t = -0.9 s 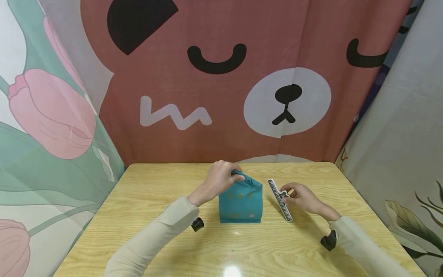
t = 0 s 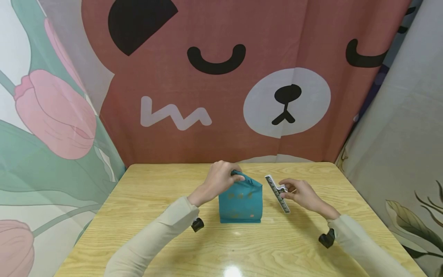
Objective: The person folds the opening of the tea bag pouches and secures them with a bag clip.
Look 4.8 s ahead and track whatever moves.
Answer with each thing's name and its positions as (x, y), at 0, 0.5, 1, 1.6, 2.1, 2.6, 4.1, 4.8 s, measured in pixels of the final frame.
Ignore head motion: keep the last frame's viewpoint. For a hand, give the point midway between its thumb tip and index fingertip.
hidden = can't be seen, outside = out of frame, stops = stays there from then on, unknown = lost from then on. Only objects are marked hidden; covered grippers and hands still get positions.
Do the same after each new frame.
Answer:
black-and-white piano-key bag clip: (278, 193) (276, 188) (276, 185) (273, 184) (270, 182) (266, 179) (255, 177) (253, 177)
right hand: (282, 190) (281, 187) (282, 183) (279, 182) (277, 180) (274, 177) (261, 174) (259, 174)

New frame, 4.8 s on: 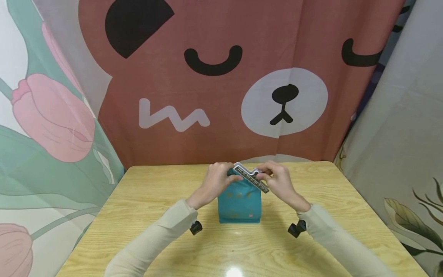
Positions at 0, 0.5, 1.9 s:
left hand: (242, 177) (239, 169) (237, 170)

